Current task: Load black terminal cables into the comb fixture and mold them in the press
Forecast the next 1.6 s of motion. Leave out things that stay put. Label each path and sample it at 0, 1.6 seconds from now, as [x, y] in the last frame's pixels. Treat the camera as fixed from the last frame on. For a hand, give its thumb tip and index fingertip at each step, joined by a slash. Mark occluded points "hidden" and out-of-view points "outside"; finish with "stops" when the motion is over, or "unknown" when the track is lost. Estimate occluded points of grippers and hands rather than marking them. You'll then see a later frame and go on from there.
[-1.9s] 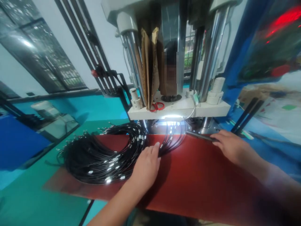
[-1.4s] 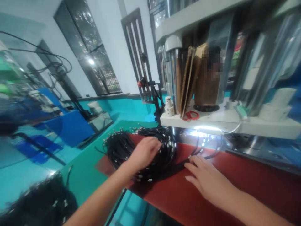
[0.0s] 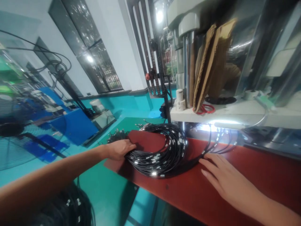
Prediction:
large bundle of black terminal cables: [148, 160] [131, 175]
left hand: [125, 156]/[135, 151] [154, 160]/[152, 159]
right hand: [205, 172]/[199, 162] outside/[96, 211]

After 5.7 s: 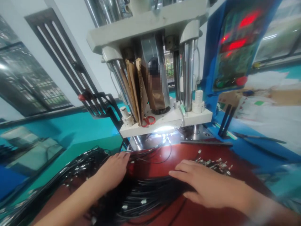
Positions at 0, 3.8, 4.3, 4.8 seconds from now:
large bundle of black terminal cables: [127, 195] [118, 198] stops
small bunch of black cables: [153, 154] hidden [61, 151] hidden
metal comb fixture bar: hidden [164, 131] [158, 158] [155, 160]
right hand: [189, 197]/[170, 176] [170, 127]/[172, 127] [169, 151]/[173, 154] [162, 164]/[158, 159]

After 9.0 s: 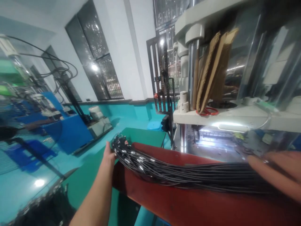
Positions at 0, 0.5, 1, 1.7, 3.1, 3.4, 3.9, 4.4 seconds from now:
large bundle of black terminal cables: [183, 174] [181, 176] [200, 187] [211, 182] [218, 178] [221, 181] [216, 182] [216, 182]
left hand: [112, 137]/[124, 141] [116, 133]/[121, 133] unknown

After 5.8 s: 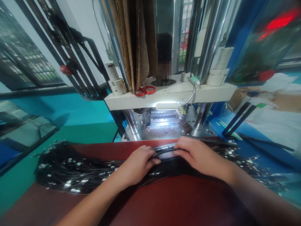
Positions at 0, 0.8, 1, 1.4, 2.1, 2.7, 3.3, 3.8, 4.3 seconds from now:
small bunch of black cables: [165, 151] [166, 152] [166, 152] [166, 151] [164, 149] [184, 182] [176, 164] [183, 158] [188, 162]
left hand: [159, 160]/[156, 162] [158, 156]/[159, 158] [158, 158]/[159, 159] [158, 158]/[158, 160] [156, 152]/[156, 154] [172, 221]/[179, 206] [183, 176]/[185, 168] [187, 161]/[188, 159] [193, 167]/[190, 166]
right hand: [177, 151]/[176, 154] [176, 154]/[176, 158] [176, 154]/[175, 157] [176, 150]/[180, 155] [174, 150]/[175, 151] [205, 143]/[194, 144] [182, 120]/[179, 115] [185, 120]/[183, 119] [177, 128]/[179, 125]

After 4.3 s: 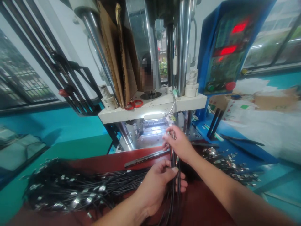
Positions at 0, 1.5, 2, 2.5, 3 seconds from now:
left hand: [177, 168]/[176, 168] [175, 148]/[176, 147] [178, 156]/[177, 151] [176, 156]/[176, 151] [177, 154]/[172, 146]
right hand: [164, 135]/[166, 132] [164, 133]/[161, 136] [169, 128]/[161, 132] [167, 136]/[160, 134] [163, 139]/[163, 131]

